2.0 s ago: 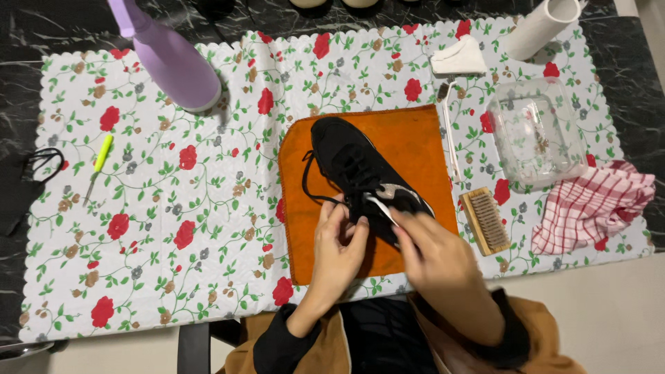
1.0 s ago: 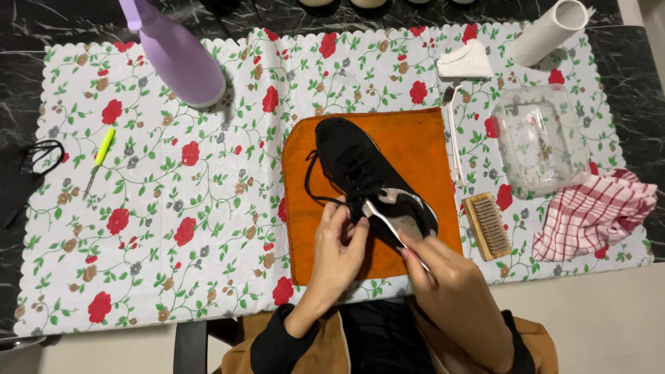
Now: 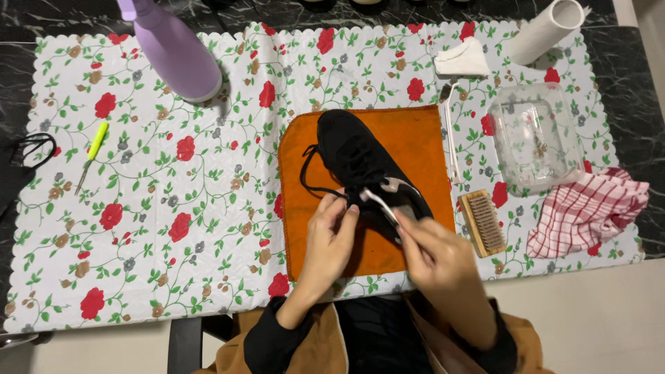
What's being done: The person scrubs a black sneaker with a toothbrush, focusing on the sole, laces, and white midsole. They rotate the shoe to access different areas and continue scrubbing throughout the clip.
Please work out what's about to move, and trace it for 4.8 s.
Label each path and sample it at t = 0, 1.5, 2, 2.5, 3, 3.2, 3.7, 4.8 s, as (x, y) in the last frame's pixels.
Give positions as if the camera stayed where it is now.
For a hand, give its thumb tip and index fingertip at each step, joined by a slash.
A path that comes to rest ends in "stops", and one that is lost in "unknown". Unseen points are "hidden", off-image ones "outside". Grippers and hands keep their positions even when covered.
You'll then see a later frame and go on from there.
black sneaker: (369, 175) (373, 177) (370, 176) (370, 175) (371, 177) (372, 176) (362, 206) (369, 192)
white toothbrush: (393, 216) (408, 237) (389, 210) (394, 216) (418, 248) (418, 245) (465, 238) (430, 229)
left hand: (354, 207)/(348, 228) (354, 207)/(347, 227) (354, 209)/(353, 221) (356, 207)/(350, 224) (357, 206)/(351, 225) (359, 205)/(355, 222) (355, 204)/(349, 208) (388, 206)/(388, 215)
right hand: (400, 236)/(393, 213) (414, 256)/(409, 233) (391, 222)/(386, 214) (404, 237)/(395, 213) (424, 268)/(417, 244) (421, 260)/(415, 237) (471, 257)/(469, 227) (431, 242)/(424, 217)

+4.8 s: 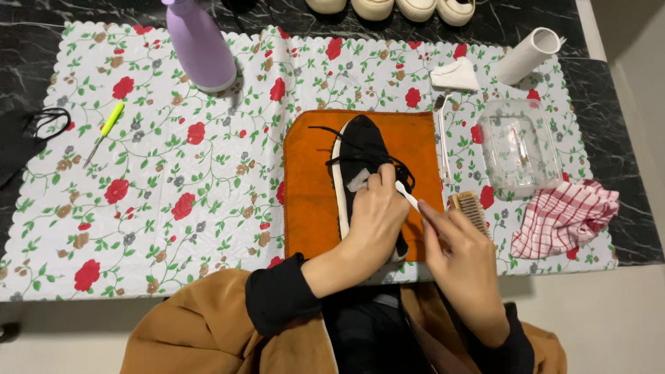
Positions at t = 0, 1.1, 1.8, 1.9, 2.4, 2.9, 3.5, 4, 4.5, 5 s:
white toothbrush: (425, 213) (419, 212) (414, 207) (415, 204) (420, 189) (418, 191) (421, 211) (411, 206) (415, 202) (414, 199)
left hand: (385, 198)/(385, 207) (382, 205)/(385, 201) (390, 203)/(386, 204) (386, 202)/(385, 202) (387, 201)/(385, 205) (384, 202)/(381, 201) (377, 202)/(374, 201) (363, 206)/(370, 195) (376, 205)/(385, 192) (365, 207)/(372, 195)
right hand: (426, 225)/(420, 202) (418, 224)/(413, 200) (409, 209)/(412, 207) (413, 211)/(413, 209) (419, 197)/(416, 194) (409, 195)/(403, 193) (422, 226)/(414, 218) (411, 220)/(404, 205) (421, 209)/(412, 201) (431, 215)/(418, 205)

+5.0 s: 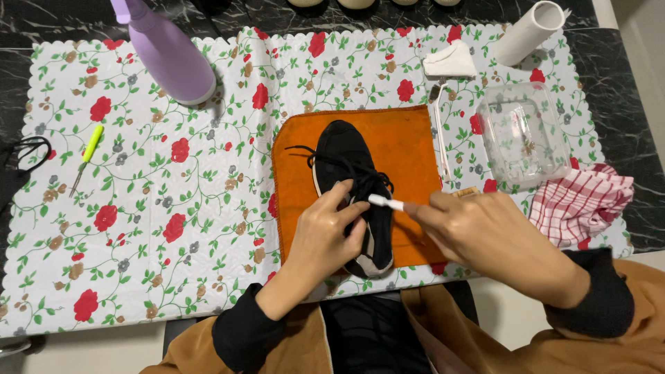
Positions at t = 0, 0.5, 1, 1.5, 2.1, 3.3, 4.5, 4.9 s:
black sneaker: (353, 195) (354, 196) (353, 197) (353, 196) (349, 197) (362, 182) (358, 197) (366, 196)
white toothbrush: (408, 209) (408, 210) (407, 223) (404, 222) (402, 235) (406, 224) (542, 176) (407, 226)
left hand: (358, 218)/(366, 205) (358, 216)/(367, 205) (359, 218)/(366, 204) (357, 217)/(366, 204) (354, 215)/(351, 201) (359, 172)/(367, 158) (365, 182)/(344, 182) (362, 171)/(349, 172)
right hand: (428, 226)/(413, 215) (412, 228)/(409, 215) (409, 239)/(405, 226) (434, 231)/(409, 226) (421, 252)/(408, 238) (421, 239)/(405, 230) (534, 166)/(527, 148) (423, 247)/(409, 224)

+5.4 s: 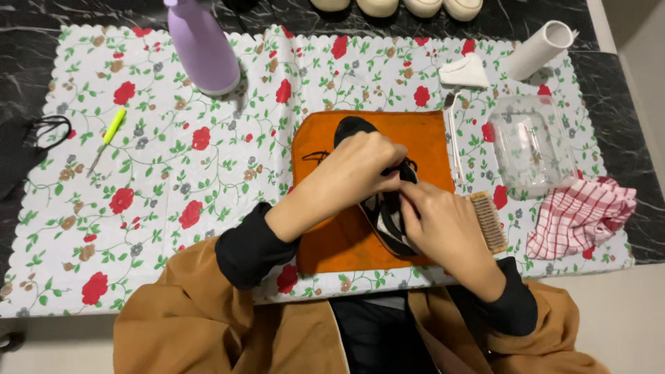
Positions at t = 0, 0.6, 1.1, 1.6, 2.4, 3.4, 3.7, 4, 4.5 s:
white toothbrush: (416, 208) (405, 197) hidden hidden (411, 197) (415, 186) stops
left hand: (395, 175)/(387, 168) (395, 174)/(384, 172) (397, 174)/(384, 172) (402, 166)/(381, 166) (404, 177)/(398, 160) (403, 173)/(403, 167) (400, 172)/(402, 168) (398, 171)/(401, 173) (396, 177)/(403, 166)
right hand: (405, 200)/(400, 193) (413, 213)/(408, 204) (410, 205)/(403, 199) (396, 199)/(396, 196) (417, 206)/(415, 203) (432, 195)/(420, 189) (424, 196)/(412, 193) (424, 189)/(414, 190) (434, 197)/(421, 195)

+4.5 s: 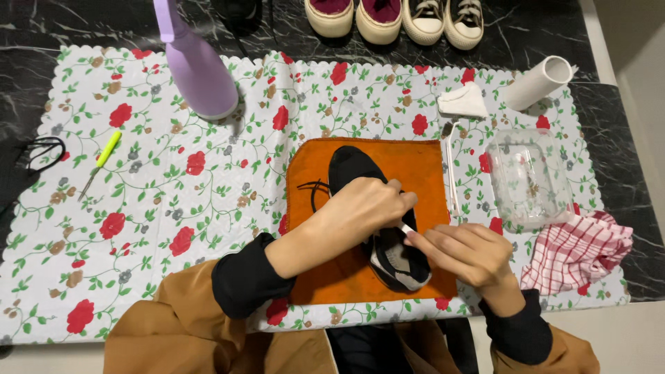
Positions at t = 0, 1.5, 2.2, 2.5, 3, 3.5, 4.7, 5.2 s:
white toothbrush: (409, 232) (398, 250) (393, 241) (395, 244) (399, 248) (403, 252) (408, 267) (407, 251)
left hand: (390, 211)/(397, 202) (388, 209)/(388, 205) (391, 209)/(389, 205) (391, 207)/(390, 203) (390, 208)/(391, 201) (386, 201)/(383, 203) (384, 207)/(379, 208) (385, 213)/(379, 207)
right hand: (425, 243)/(413, 238) (383, 241)/(377, 234) (387, 239)/(385, 243) (386, 234)/(388, 245) (385, 237)/(386, 247) (397, 254)/(391, 248) (409, 269)/(405, 268) (406, 251)/(399, 245)

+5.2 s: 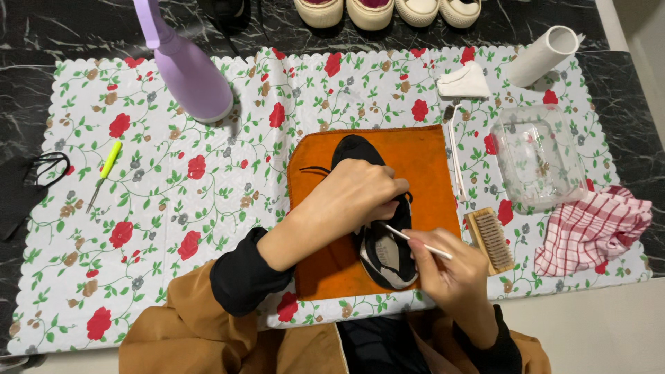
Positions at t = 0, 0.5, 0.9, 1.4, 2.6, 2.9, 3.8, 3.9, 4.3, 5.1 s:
white toothbrush: (414, 241) (418, 272) (421, 268) (423, 275) (423, 273) (432, 272) (437, 268) (437, 259) (417, 268) (431, 229)
left hand: (390, 203)/(383, 198) (391, 209)/(384, 198) (391, 209)/(383, 198) (391, 210)/(384, 197) (398, 195)/(396, 197) stops
right hand: (413, 241)/(405, 235) (421, 276)/(415, 274) (429, 263)/(416, 278) (424, 280)/(422, 278) (426, 272)/(417, 274) (432, 274)/(425, 274) (432, 270)/(427, 282) (432, 260)/(425, 271) (413, 269)/(409, 278) (435, 212)/(428, 231)

